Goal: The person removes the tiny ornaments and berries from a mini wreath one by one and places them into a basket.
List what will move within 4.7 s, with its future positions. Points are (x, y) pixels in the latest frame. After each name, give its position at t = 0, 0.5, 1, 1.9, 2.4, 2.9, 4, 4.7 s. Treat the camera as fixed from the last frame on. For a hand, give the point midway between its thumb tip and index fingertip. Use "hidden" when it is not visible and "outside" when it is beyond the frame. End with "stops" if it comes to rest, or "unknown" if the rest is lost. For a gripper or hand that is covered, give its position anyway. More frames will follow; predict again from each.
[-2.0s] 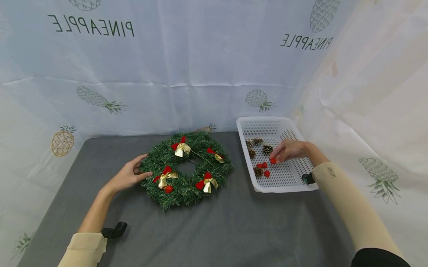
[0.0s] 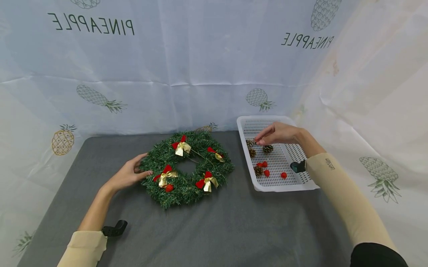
small red berry: (169, 188) (169, 188) (169, 188) (169, 188) (169, 188) (169, 188) (169, 180) (232, 144)
right hand: (259, 142) (244, 138) (227, 144) (187, 163) (172, 176) (166, 188) (168, 182) (232, 146)

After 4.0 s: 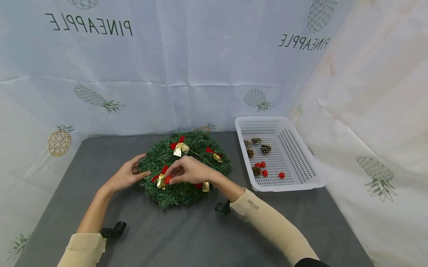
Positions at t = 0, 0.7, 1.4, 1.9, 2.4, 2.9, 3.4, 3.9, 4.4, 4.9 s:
small red berry: (167, 180) (230, 144) (270, 144) (272, 153) (271, 157) (273, 159) (272, 163) (272, 162) (268, 164) (271, 170)
right hand: (166, 182) (230, 146) (271, 145) (273, 154) (273, 157) (275, 160) (273, 164) stops

